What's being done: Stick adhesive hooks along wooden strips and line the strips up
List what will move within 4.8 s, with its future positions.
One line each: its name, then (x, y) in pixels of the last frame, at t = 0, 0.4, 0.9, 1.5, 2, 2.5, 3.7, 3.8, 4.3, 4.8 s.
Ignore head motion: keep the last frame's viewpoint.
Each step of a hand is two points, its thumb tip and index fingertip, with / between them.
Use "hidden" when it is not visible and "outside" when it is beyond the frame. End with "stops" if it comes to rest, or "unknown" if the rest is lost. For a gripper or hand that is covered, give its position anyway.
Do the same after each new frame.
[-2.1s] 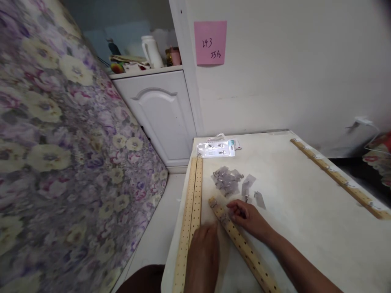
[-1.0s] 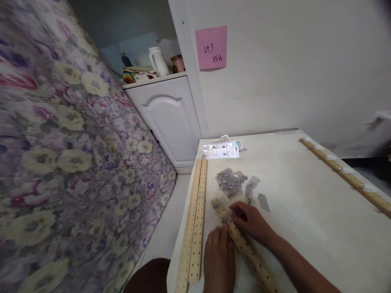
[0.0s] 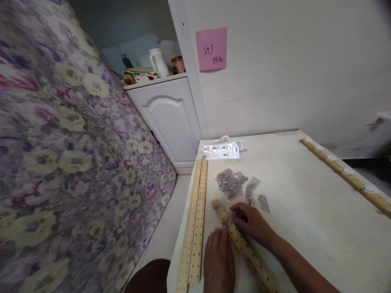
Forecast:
clear adhesive hook: (228, 219) (228, 219) (228, 219) (228, 220) (227, 220) (228, 220) (224, 211) stops
left hand: (228, 245)/(228, 228) (227, 245)/(227, 228) (227, 247)/(227, 229) (225, 248)/(227, 231) (222, 249)/(227, 231) (223, 249)/(228, 232) (222, 254)/(231, 250) (222, 255)/(230, 251) (222, 256)/(230, 250) (221, 251)/(230, 246)
right hand: (237, 220)/(231, 212) (238, 219)/(231, 211) (238, 219)/(231, 211) (239, 220)/(230, 213) (237, 220)/(231, 213) (234, 220)/(230, 213) outside/(262, 275) outside/(261, 273) (258, 276)/(253, 262) (268, 241)/(264, 235)

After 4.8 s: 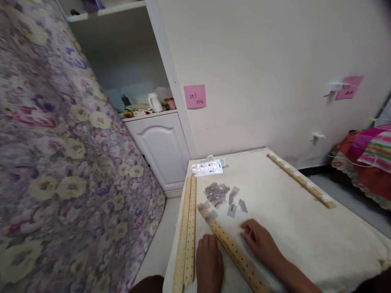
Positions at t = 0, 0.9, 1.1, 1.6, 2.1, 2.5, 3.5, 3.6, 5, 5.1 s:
clear adhesive hook: (243, 206) (248, 210) (249, 214) (245, 218) (220, 231) stops
left hand: (212, 249)/(219, 245) (212, 248)/(219, 244) (213, 249)/(219, 244) (215, 241)/(217, 239) (217, 240)/(215, 235) (215, 234)/(217, 235) (217, 243)/(214, 236) (219, 247)/(216, 237) (220, 249)/(220, 234) (220, 250)/(219, 235)
right hand: (245, 232)/(243, 229) (255, 210)/(256, 214) (255, 211)/(255, 214) (250, 215)/(247, 212) (224, 224)/(221, 220) stops

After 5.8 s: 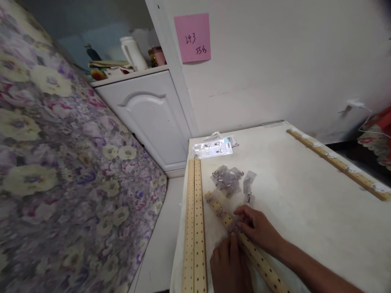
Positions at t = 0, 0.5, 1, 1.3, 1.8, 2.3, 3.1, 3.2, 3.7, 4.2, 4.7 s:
clear adhesive hook: (249, 199) (249, 199) (249, 199) (249, 199) (249, 199) (249, 199) (247, 200) (248, 201) (259, 205) (257, 244) (255, 250)
left hand: (233, 255)/(234, 234) (234, 256)/(234, 235) (233, 256)/(234, 235) (232, 258)/(234, 236) (233, 256)/(234, 236) (233, 254)/(233, 235) (232, 254)/(234, 235) (232, 253)/(234, 234) (232, 253)/(233, 235) (256, 268)/(244, 242) (257, 272)/(258, 260)
right hand: (241, 224)/(236, 218) (241, 225)/(236, 218) (241, 224)/(236, 218) (239, 224)/(235, 217) (243, 222)/(237, 214) (255, 201)/(254, 191) (253, 197)/(254, 201) (252, 197)/(254, 200) (268, 202)/(270, 209) (265, 243)/(268, 243) (258, 248)/(258, 246)

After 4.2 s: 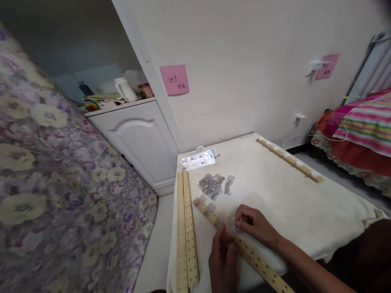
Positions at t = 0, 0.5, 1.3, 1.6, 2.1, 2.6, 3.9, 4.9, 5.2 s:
clear adhesive hook: (233, 228) (232, 233) (236, 244) (234, 245) (233, 247) (223, 242) (234, 234) stops
left hand: (231, 243)/(225, 230) (231, 245)/(234, 240) (237, 251)/(236, 237) (239, 251)/(235, 236) (239, 251)/(234, 240) (224, 242)/(218, 240) (229, 250)/(233, 254) (233, 268)/(234, 246) (233, 268)/(234, 246)
right hand: (236, 224)/(240, 225) (232, 228)/(233, 229) (236, 245)/(221, 222) (235, 245)/(223, 216) (234, 247)/(223, 215) (230, 253)/(225, 242) (236, 229)/(236, 228) stops

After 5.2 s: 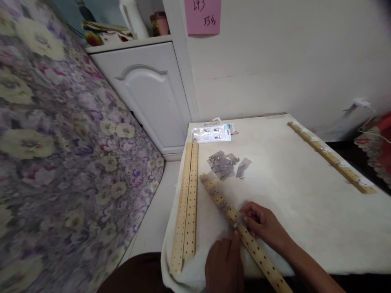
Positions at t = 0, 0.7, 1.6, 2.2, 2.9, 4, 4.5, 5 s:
clear adhesive hook: (240, 172) (240, 172) (240, 172) (240, 172) (240, 172) (240, 172) (243, 176) (266, 206)
left hand: (232, 253)/(237, 233) (231, 253)/(237, 233) (231, 254)/(238, 234) (232, 253)/(238, 234) (230, 252)/(238, 235) (229, 253)/(237, 242) (230, 253)/(237, 242) (239, 261)/(244, 253)
right hand: (244, 219)/(243, 218) (244, 219)/(243, 219) (244, 220)/(243, 218) (244, 220)/(243, 219) (245, 220)/(242, 214) (251, 181)/(248, 181) (246, 182)/(245, 183) (274, 211)/(274, 214)

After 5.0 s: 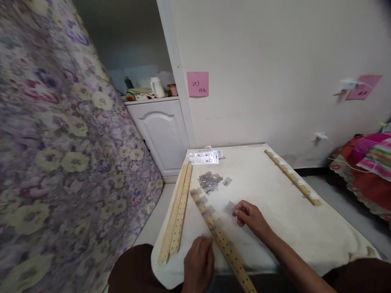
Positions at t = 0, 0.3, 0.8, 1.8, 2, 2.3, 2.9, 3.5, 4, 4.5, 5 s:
clear adhesive hook: (231, 208) (227, 226) (228, 242) (226, 250) (226, 245) stops
left hand: (210, 250)/(215, 245) (225, 238)/(221, 224) (234, 242)/(233, 244) (228, 254)/(224, 251) (225, 252)/(221, 247) (224, 254)/(219, 247) (224, 255)/(220, 249) (225, 252)/(222, 252) (226, 252)/(223, 253) (226, 253)/(223, 253) (222, 259)/(222, 255)
right hand: (235, 211)/(237, 215) (233, 225)/(236, 229) (229, 243)/(233, 243) (235, 249)/(231, 246) (234, 245)/(230, 237) stops

